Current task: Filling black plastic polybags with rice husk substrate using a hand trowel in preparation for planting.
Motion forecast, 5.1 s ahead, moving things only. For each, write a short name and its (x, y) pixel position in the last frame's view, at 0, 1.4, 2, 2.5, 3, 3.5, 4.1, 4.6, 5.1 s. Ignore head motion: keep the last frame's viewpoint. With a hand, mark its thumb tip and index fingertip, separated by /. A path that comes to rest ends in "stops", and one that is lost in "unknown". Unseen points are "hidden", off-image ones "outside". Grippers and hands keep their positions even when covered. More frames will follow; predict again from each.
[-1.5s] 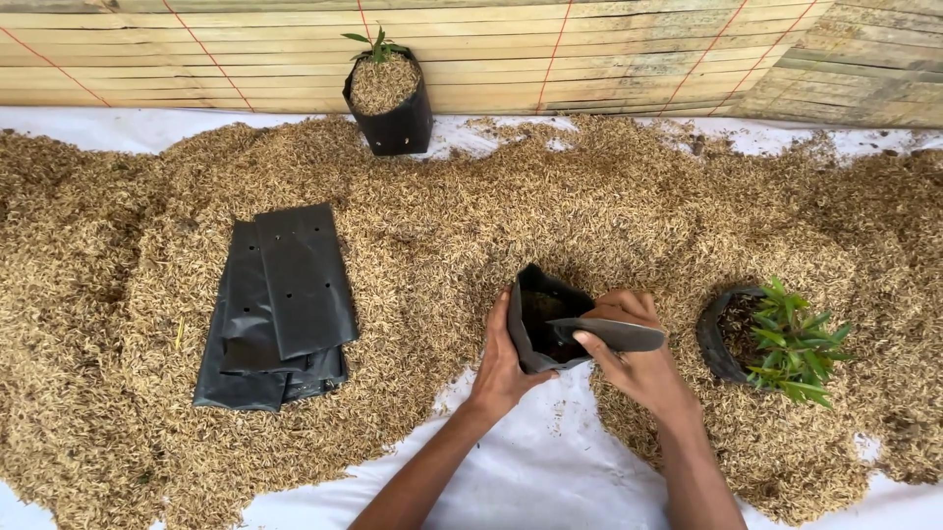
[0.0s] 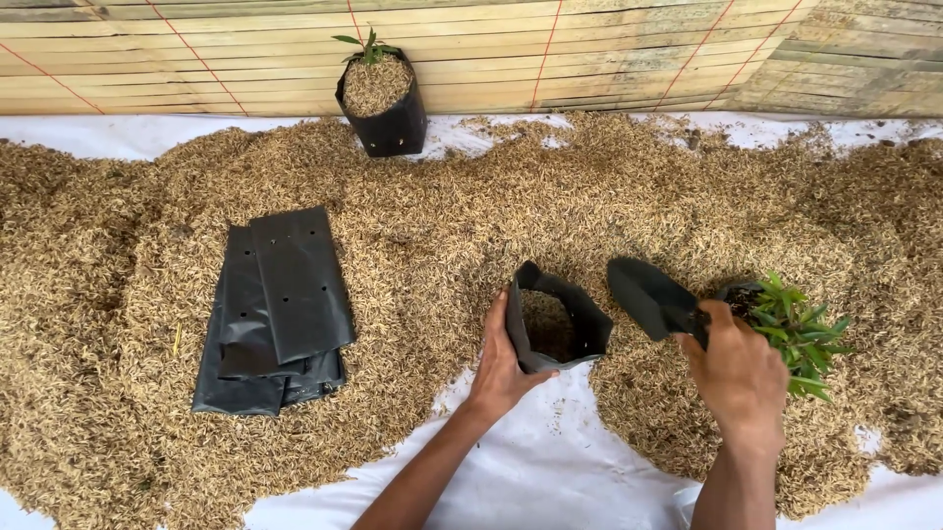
dark hand trowel: (672, 311) (648, 290) (660, 288) (666, 296) (632, 337) (608, 335) (668, 314) (676, 298) (657, 323)
open black polybag: (556, 318) (557, 318) (556, 316) (558, 316) (529, 310) (520, 311) (554, 321) stops
left hand: (558, 373)/(504, 293) (561, 370)/(506, 291) (559, 373)/(504, 292) (558, 371)/(504, 293) (551, 352)/(485, 291) (560, 351)/(497, 303) (569, 371)/(500, 294) stops
right hand: (690, 341)/(714, 309) (649, 311)/(658, 302) (683, 315)/(690, 300) (697, 323)/(705, 299) (665, 344)/(671, 383) (645, 337)/(642, 368) (683, 338)/(705, 341) (695, 321)/(709, 312) (692, 343)/(698, 316)

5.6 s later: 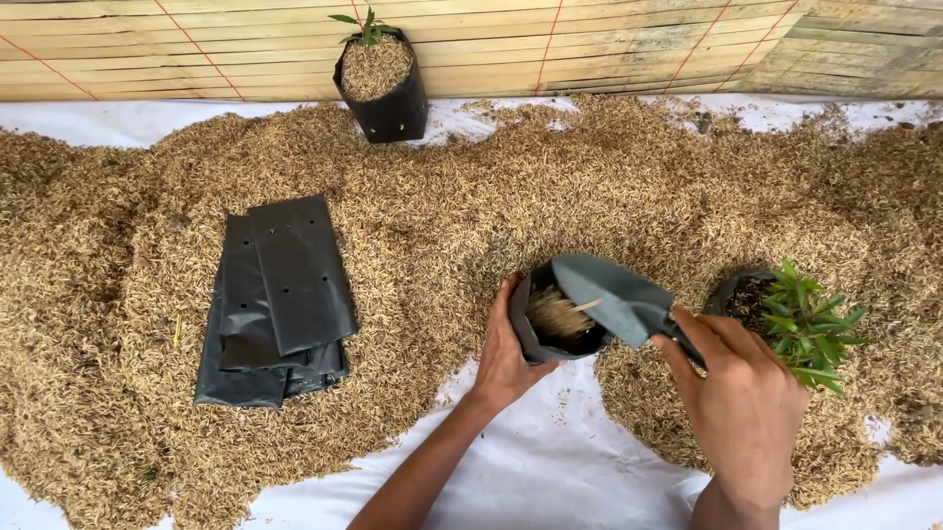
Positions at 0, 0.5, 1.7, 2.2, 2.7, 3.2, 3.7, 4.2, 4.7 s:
dark hand trowel: (637, 309) (757, 331) (609, 313) (609, 319) (605, 336) (615, 303) (622, 301) (625, 301) (609, 319)
left hand: (571, 358)/(509, 282) (565, 359)/(509, 281) (564, 359)/(512, 280) (564, 357)/(512, 280) (563, 358)/(512, 280) (562, 359)/(513, 282) (561, 366)/(513, 281) (560, 294)/(579, 256) (535, 261)/(545, 256)
right hand: (675, 339)/(684, 314) (682, 316)/(710, 278) (582, 311)/(585, 315) (586, 317)/(586, 315) (587, 331)/(586, 334) (603, 308)/(609, 304) (609, 301)/(612, 301) (620, 300)/(613, 298) (609, 314)/(601, 307)

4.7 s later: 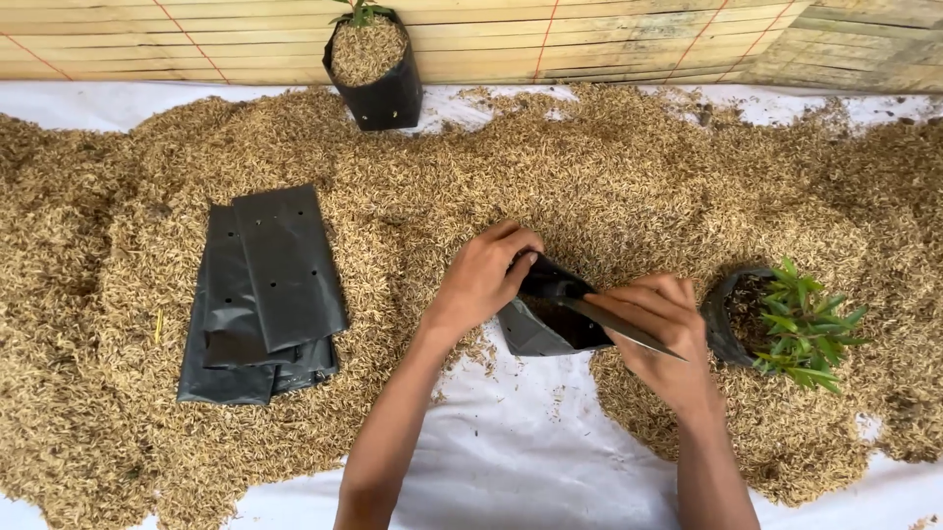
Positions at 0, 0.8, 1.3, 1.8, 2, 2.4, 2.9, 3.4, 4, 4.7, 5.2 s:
dark hand trowel: (601, 317) (595, 331) (599, 332) (627, 331) (630, 323) (607, 319) (624, 299) (634, 332) (682, 321) (640, 279) (641, 271)
left hand: (527, 258)/(537, 253) (529, 330)/(522, 318) (516, 355)/(526, 347) (526, 353)/(537, 347) (529, 353)/(538, 345) (566, 337)/(546, 288) (524, 300)/(523, 282) (509, 301)/(506, 284) (499, 296)/(486, 292) (524, 295)/(514, 260) (521, 296)/(515, 270)
right hand: (602, 311)/(594, 305) (593, 333)/(584, 328) (597, 334)/(587, 324) (622, 335)/(611, 319) (625, 329)/(617, 319) (608, 323)/(598, 321) (621, 302)/(616, 294) (603, 310)/(614, 303) (714, 358)/(728, 333) (658, 306)/(663, 288) (665, 298)/(668, 280)

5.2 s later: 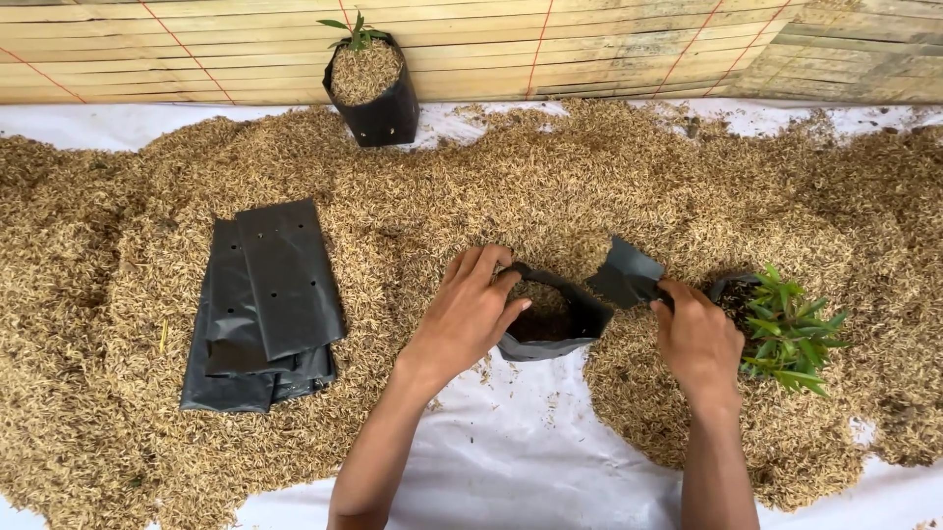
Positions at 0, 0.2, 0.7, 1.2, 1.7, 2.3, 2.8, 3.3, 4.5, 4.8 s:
dark hand trowel: (637, 280) (613, 267) (640, 279) (676, 302) (606, 318) (639, 281) (624, 270) (637, 268) (634, 272) (627, 267)
open black polybag: (551, 314) (555, 314) (553, 310) (545, 317) (518, 314) (548, 313) (544, 303) (544, 319) stops
left hand: (518, 304)/(512, 279) (530, 345)/(532, 325) (523, 350)/(528, 346) (494, 350)/(495, 329) (434, 337)/(448, 336) (511, 359)/(519, 331) (539, 360)/(541, 359) (506, 351)/(512, 353) (500, 349)/(503, 351) (500, 350)/(504, 352)
right hand: (660, 306)/(663, 288) (623, 292)/(629, 276) (670, 305)/(680, 282) (700, 324)/(712, 318) (623, 328)/(627, 330) (651, 298)/(666, 293) (639, 291)/(654, 290) (656, 288)/(664, 283) (663, 301)/(665, 287) (652, 297)/(655, 282)

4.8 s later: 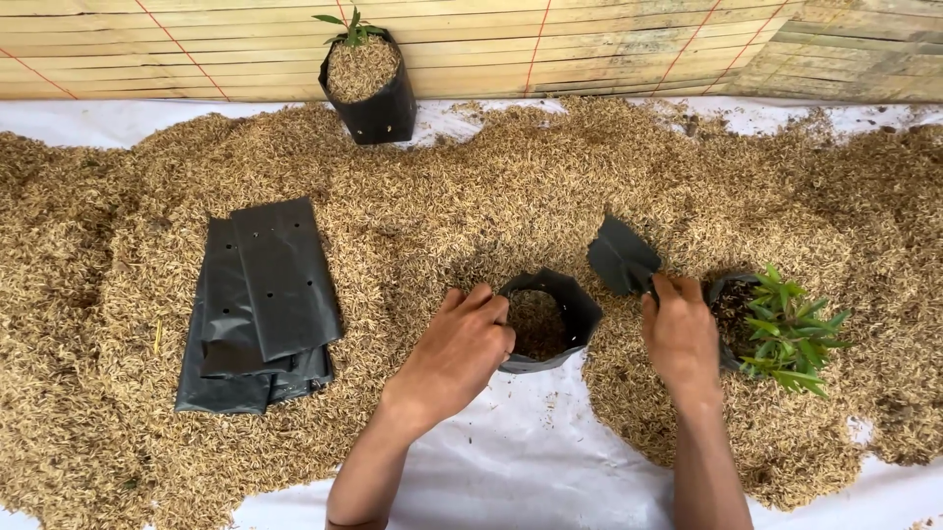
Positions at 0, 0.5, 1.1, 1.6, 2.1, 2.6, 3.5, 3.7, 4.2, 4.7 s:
dark hand trowel: (629, 265) (625, 276) (614, 265) (651, 281) (680, 276) (659, 319) (599, 332) (614, 323) (615, 316) (600, 314)
left hand: (501, 348)/(506, 350) (501, 346)/(508, 349) (505, 349)/(505, 354) (497, 349)/(503, 347) (511, 349)/(505, 341) (508, 315)/(504, 299) (508, 318)/(509, 296) (510, 320)/(511, 295) (513, 317)/(508, 291) (513, 314)/(508, 285)
right hand: (655, 295)/(657, 280) (645, 304)/(649, 290) (631, 291)/(633, 278) (682, 321)/(676, 288) (679, 318)/(686, 286) (639, 317)/(635, 315) (582, 331)/(585, 332) (599, 327)/(604, 330) (605, 318)/(605, 321) (587, 308)/(589, 310)

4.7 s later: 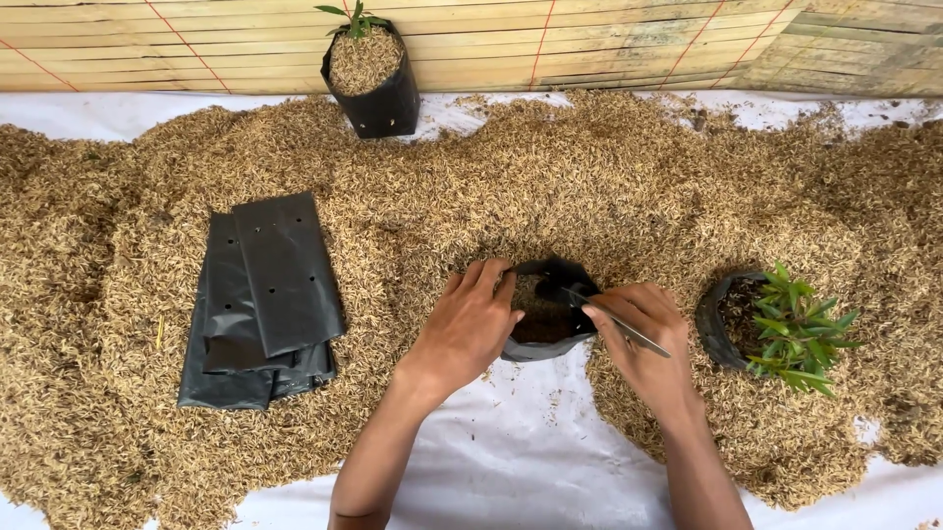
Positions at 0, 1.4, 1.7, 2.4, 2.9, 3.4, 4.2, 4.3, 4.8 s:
dark hand trowel: (601, 312) (600, 325) (585, 340) (595, 320) (613, 302) (619, 305) (591, 333) (582, 326) (669, 302)
left hand: (513, 311)/(508, 283) (500, 350)/(510, 345) (499, 353)/(512, 349) (515, 357)/(524, 350) (528, 367)/(538, 361) (530, 322)/(526, 306) (521, 299)/(506, 273) stops
right hand: (587, 305)/(589, 308) (581, 321)/(579, 320) (563, 334)/(559, 333) (576, 312)/(576, 316) (592, 295)/(590, 296) (606, 294)/(604, 302) (567, 320)/(568, 326) (560, 316)/(560, 319) (679, 293)/(654, 272)

